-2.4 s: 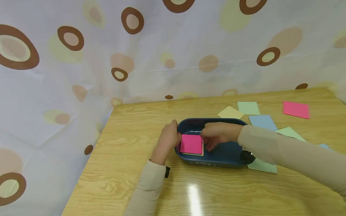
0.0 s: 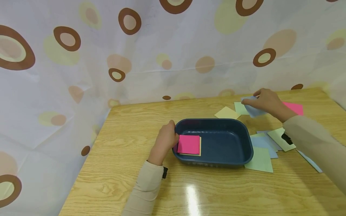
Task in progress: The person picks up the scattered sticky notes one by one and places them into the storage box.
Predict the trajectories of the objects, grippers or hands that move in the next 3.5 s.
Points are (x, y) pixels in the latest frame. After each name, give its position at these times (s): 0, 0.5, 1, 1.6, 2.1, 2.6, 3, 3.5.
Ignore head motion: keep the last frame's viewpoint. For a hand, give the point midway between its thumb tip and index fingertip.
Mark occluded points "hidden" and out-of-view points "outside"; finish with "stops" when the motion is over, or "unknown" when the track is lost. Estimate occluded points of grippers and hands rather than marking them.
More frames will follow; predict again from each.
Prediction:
blue sticky note pad: (253, 107) (202, 134) (186, 144) (184, 147) (188, 145) stops
right hand: (247, 102) (200, 131) (186, 143) (184, 144) (186, 138) (216, 108) (258, 97) (290, 104)

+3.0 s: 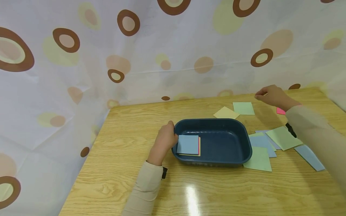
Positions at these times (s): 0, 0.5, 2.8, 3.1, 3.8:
pink sticky note pad: (281, 111) (286, 109) hidden (242, 101) (188, 140)
right hand: (256, 97) (287, 103) unknown

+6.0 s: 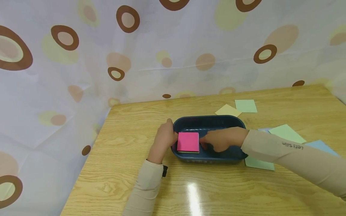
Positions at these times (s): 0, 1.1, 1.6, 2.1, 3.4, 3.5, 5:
small light green sticky note pad: (246, 106) (244, 106) (245, 106) (243, 106) (243, 91) (231, 95) (189, 141)
right hand: (212, 146) (248, 108) (248, 109) (247, 113) (245, 88) (232, 90) (193, 133)

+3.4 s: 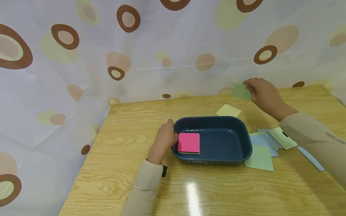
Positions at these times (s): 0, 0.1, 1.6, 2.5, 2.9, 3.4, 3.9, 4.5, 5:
small light green sticky note pad: (243, 91) (231, 96) (189, 141) stops
yellow sticky note pad: (229, 111) (229, 111) (229, 111) (229, 111) (229, 111) (225, 111) (227, 108) (229, 104) (205, 129)
right hand: (245, 88) (233, 91) (192, 133) (192, 129) (209, 104) (230, 112) unknown

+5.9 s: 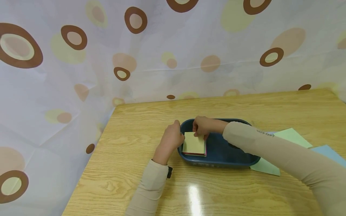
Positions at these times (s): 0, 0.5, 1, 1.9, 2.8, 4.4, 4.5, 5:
light blue sticky note: hidden hidden hidden (273, 147) (272, 142) (218, 146) stops
right hand: (198, 134) (198, 135) (198, 133) (264, 135) (272, 131) (219, 130) (219, 131) (218, 133)

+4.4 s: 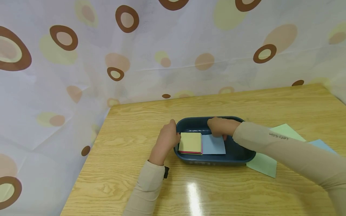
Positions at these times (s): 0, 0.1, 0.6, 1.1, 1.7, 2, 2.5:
light green sticky note: hidden hidden hidden (265, 141) (265, 142) (265, 139) (248, 106)

